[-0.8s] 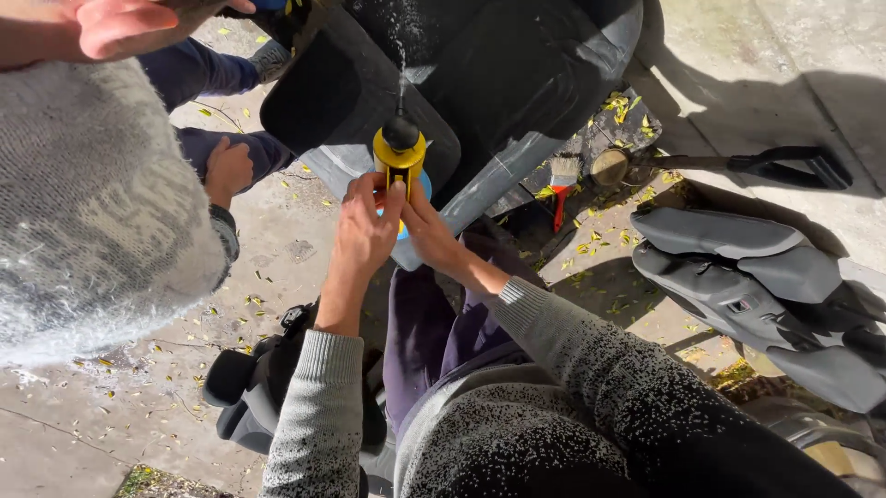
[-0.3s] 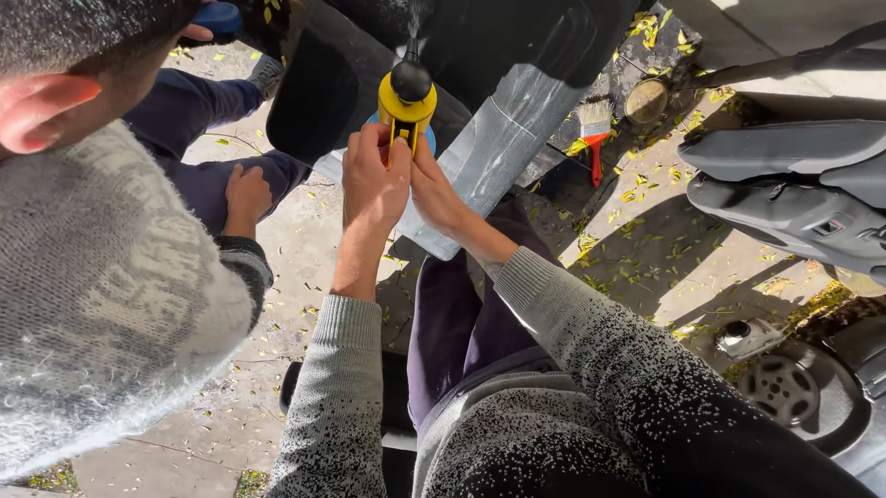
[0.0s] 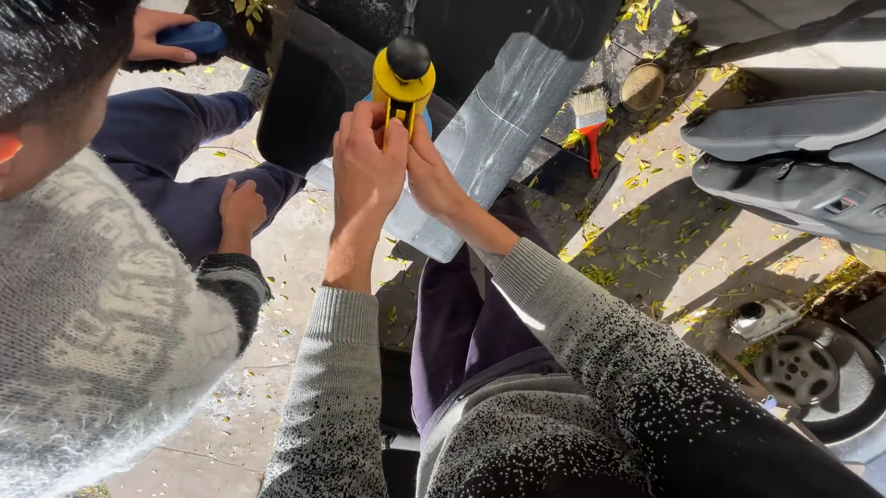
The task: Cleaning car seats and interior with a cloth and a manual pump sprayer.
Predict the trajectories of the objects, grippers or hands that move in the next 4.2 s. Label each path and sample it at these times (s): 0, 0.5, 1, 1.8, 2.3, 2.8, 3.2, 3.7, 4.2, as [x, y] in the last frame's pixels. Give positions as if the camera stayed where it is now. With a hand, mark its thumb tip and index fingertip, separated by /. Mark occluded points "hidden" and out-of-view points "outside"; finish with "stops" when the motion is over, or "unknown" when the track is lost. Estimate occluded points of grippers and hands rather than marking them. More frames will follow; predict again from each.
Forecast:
blue and yellow pump sprayer: [403, 90] [372, 68] [343, 93] [353, 233] [356, 296] [438, 488] outside outside outside
left hand: [395, 121]/[386, 118] [368, 93]/[357, 98] [346, 118]/[336, 127] [359, 263]/[353, 266] [349, 330]/[345, 320] [466, 494]/[438, 485] outside outside outside
right hand: [396, 134]/[384, 109] [369, 113]/[354, 93] [349, 134]/[331, 116] [364, 277]/[346, 255] [357, 350]/[345, 311] outside outside/[701, 497] [635, 478]/[609, 455] [445, 488]/outside

